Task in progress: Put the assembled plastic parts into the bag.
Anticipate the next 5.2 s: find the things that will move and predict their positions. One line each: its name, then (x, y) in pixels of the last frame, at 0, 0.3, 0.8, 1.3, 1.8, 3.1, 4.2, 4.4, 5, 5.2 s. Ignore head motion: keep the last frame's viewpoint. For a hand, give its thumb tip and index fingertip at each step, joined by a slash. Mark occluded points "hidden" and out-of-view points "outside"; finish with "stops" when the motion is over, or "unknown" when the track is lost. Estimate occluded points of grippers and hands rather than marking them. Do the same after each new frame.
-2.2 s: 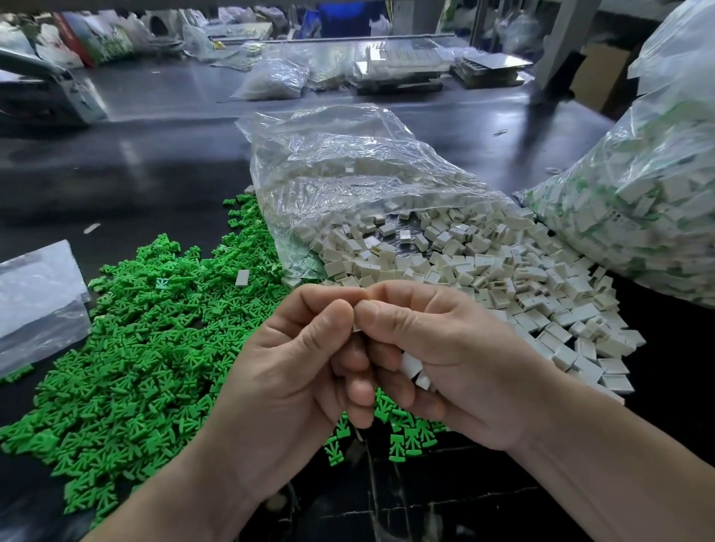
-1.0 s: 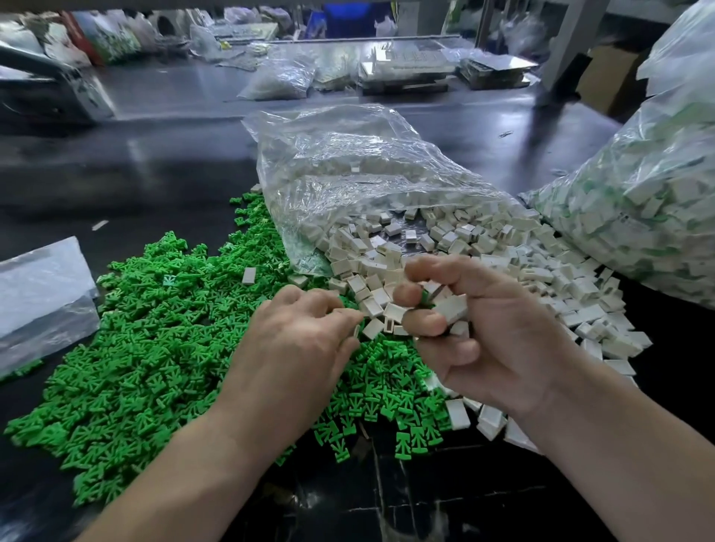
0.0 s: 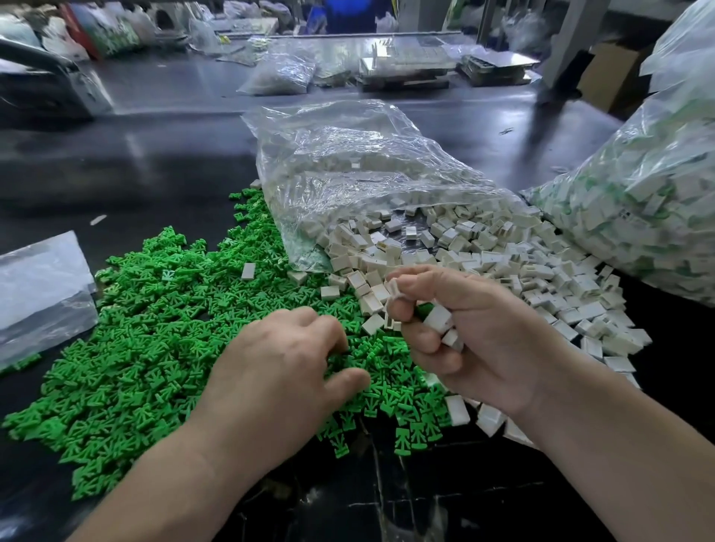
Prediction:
handful of assembled green-and-white parts: (439, 322) (438, 323) (415, 354) (409, 351) (410, 361) (365, 427) (431, 330) (456, 304) (449, 315) (447, 319)
white plastic housing: (394, 287) (393, 283) (363, 307) (365, 300) (365, 302) hidden (406, 311) (431, 286) (428, 303) (428, 307)
green plastic clip: hidden hidden (347, 305) (350, 299) (358, 307) hidden (392, 306) (418, 284) hidden hidden
left hand: (380, 366)/(352, 342) (361, 359)/(345, 354) (331, 304)/(346, 307) (335, 302)/(356, 306) (349, 307)/(362, 320) (312, 264)/(393, 339) (370, 313)/(363, 274) (362, 339)/(370, 291) (364, 346)/(371, 318) (370, 341)/(374, 327)
right hand: (397, 291)/(386, 284) (392, 292)/(390, 289) (361, 306)/(360, 320) (365, 303)/(358, 309) (365, 303)/(358, 317) (299, 363)/(312, 410) (383, 290)/(387, 299) (418, 277)/(412, 260) (413, 295)/(399, 273) (410, 298)/(395, 279)

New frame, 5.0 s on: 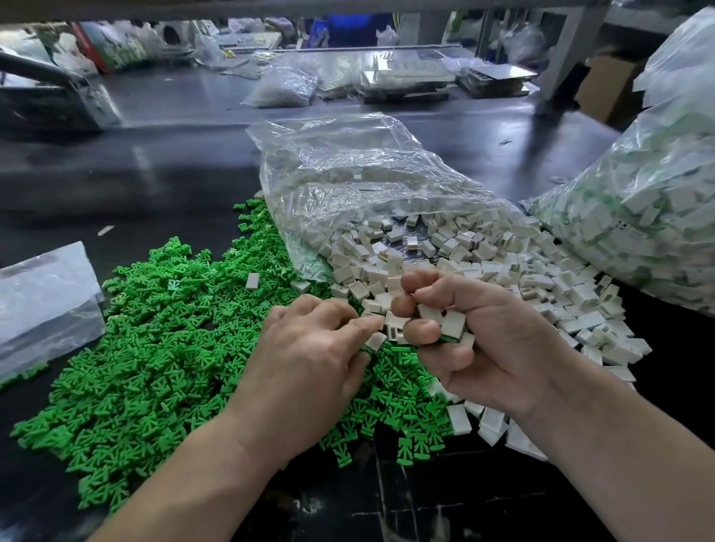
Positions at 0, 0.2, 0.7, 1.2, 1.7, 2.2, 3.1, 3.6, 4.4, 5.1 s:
handful of assembled green-and-white parts: (450, 325) (448, 329) (445, 330) (445, 337) (433, 362) (445, 334) (427, 370) (423, 376) (420, 381) (429, 368)
white plastic housing: (375, 341) (376, 346) (382, 356) stops
white plastic housing: hidden hidden hidden hidden (370, 313) (403, 287) (368, 317) (367, 321) hidden hidden
left hand: (366, 355)/(374, 327) (372, 350)/(376, 337) (373, 353)/(372, 342) (368, 347)/(372, 333) (360, 303)/(367, 304) (363, 359)/(335, 331) (344, 312)/(343, 315) (348, 321)/(355, 336) (356, 298)/(361, 321) (303, 275)/(385, 341)
right hand: (414, 306)/(400, 284) (412, 309)/(397, 289) (399, 304)/(399, 294) (393, 309)/(398, 298) (367, 324)/(365, 305) (400, 286)/(401, 295) (368, 316)/(375, 336) (368, 314)/(376, 344) (363, 323)/(370, 357) (317, 360)/(283, 374)

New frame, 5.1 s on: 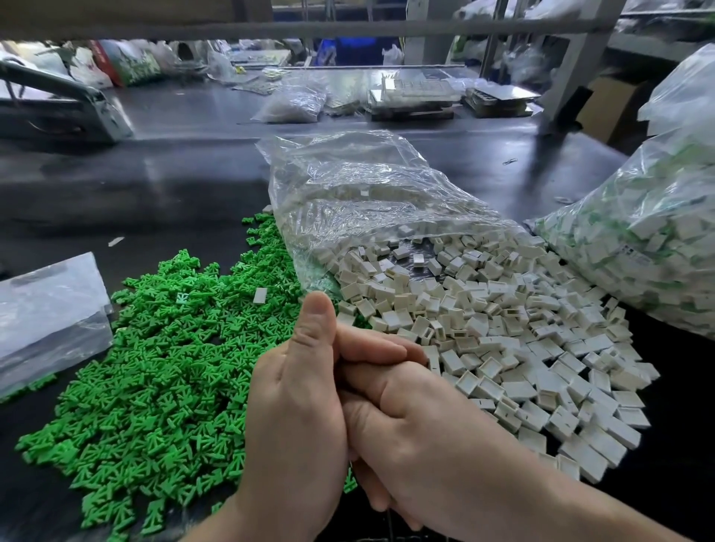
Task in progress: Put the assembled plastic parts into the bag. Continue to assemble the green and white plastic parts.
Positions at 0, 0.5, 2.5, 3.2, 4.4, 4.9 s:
white plastic housing: hidden hidden hidden hidden (411, 326) (397, 343)
left hand: (317, 298)/(396, 364) (384, 340)/(385, 310) unknown
right hand: (327, 382)/(294, 395) (432, 317)/(436, 341) unknown

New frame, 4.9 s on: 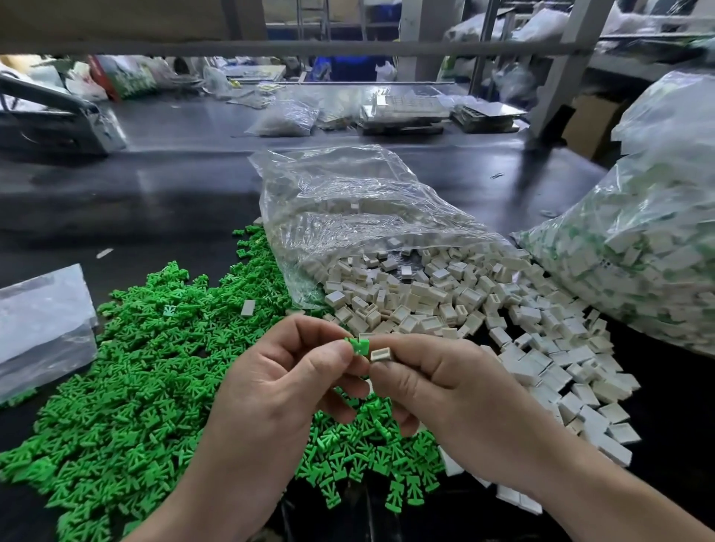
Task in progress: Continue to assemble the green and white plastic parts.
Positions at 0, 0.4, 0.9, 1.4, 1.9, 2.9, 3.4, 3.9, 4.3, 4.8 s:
white plastic housing: (370, 387) (370, 387) (370, 387) (370, 387) (370, 387) (370, 387) (370, 387) (375, 380) (378, 377) (381, 357)
white plastic housing: (381, 355) (375, 362) (374, 357) (350, 395) (368, 382) (405, 358) hidden hidden hidden hidden
green plastic clip: (360, 346) (366, 354) (363, 358) (343, 395) (359, 382) (391, 356) hidden hidden hidden hidden
left hand: (346, 355)/(354, 348) (356, 361)/(364, 362) (361, 352)/(366, 368) (323, 325)/(361, 346) (333, 312)/(394, 391) (377, 372)/(367, 355) (361, 400)/(349, 367) (361, 387)/(357, 376) (356, 386)/(357, 375) (350, 361)/(356, 351)
right hand: (368, 369)/(351, 367) (368, 381)/(348, 368) (373, 362)/(361, 370) (349, 397)/(349, 422) (305, 424)/(299, 456) (393, 367)/(384, 363) (348, 402)/(345, 356) (363, 388)/(382, 382) (354, 384)/(362, 358) (373, 359)/(380, 362)

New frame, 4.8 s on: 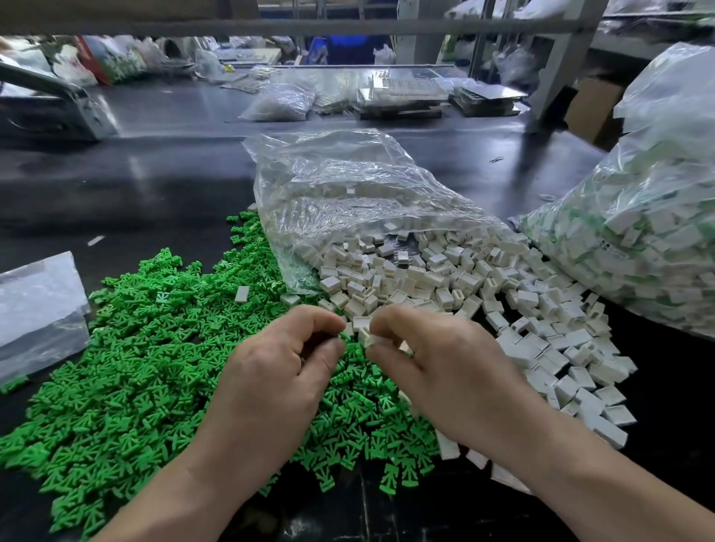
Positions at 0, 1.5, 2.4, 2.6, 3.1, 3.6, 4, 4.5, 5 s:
white plastic housing: (375, 341) (364, 337) hidden hidden hidden hidden hidden hidden (420, 352)
green plastic clip: hidden (357, 338) hidden hidden hidden hidden hidden hidden (406, 356)
white plastic housing: hidden hidden hidden hidden hidden hidden (410, 390) (414, 375) (398, 338)
left hand: (344, 345)/(350, 335) (345, 344)/(355, 353) (319, 309)/(365, 340) unknown
right hand: (367, 343)/(374, 345) (363, 337)/(355, 364) (339, 382)/(352, 422) unknown

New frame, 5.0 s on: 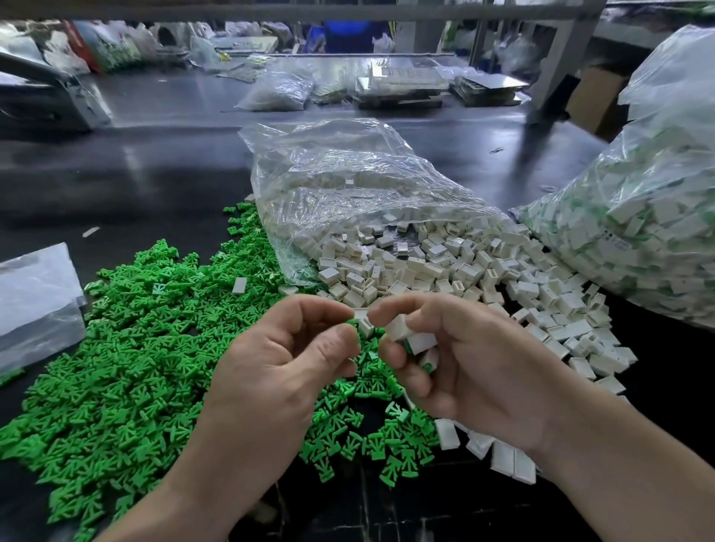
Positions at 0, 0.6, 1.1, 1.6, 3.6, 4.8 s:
white plastic housing: (398, 329) (367, 327) (378, 328) (368, 331) (379, 326) hidden
green plastic clip: (353, 326) (345, 316) (350, 323) (358, 328) (368, 325) hidden
left hand: (353, 339)/(359, 321) (346, 328)/(344, 323) (344, 334)/(350, 316) (346, 331)/(352, 322) (362, 302)/(406, 304) (364, 331)/(368, 318)
right hand: (404, 328)/(364, 319) (373, 331)/(364, 339) (382, 322)/(375, 322) (362, 338)/(366, 344) (378, 328)/(359, 350) (377, 318)/(366, 310)

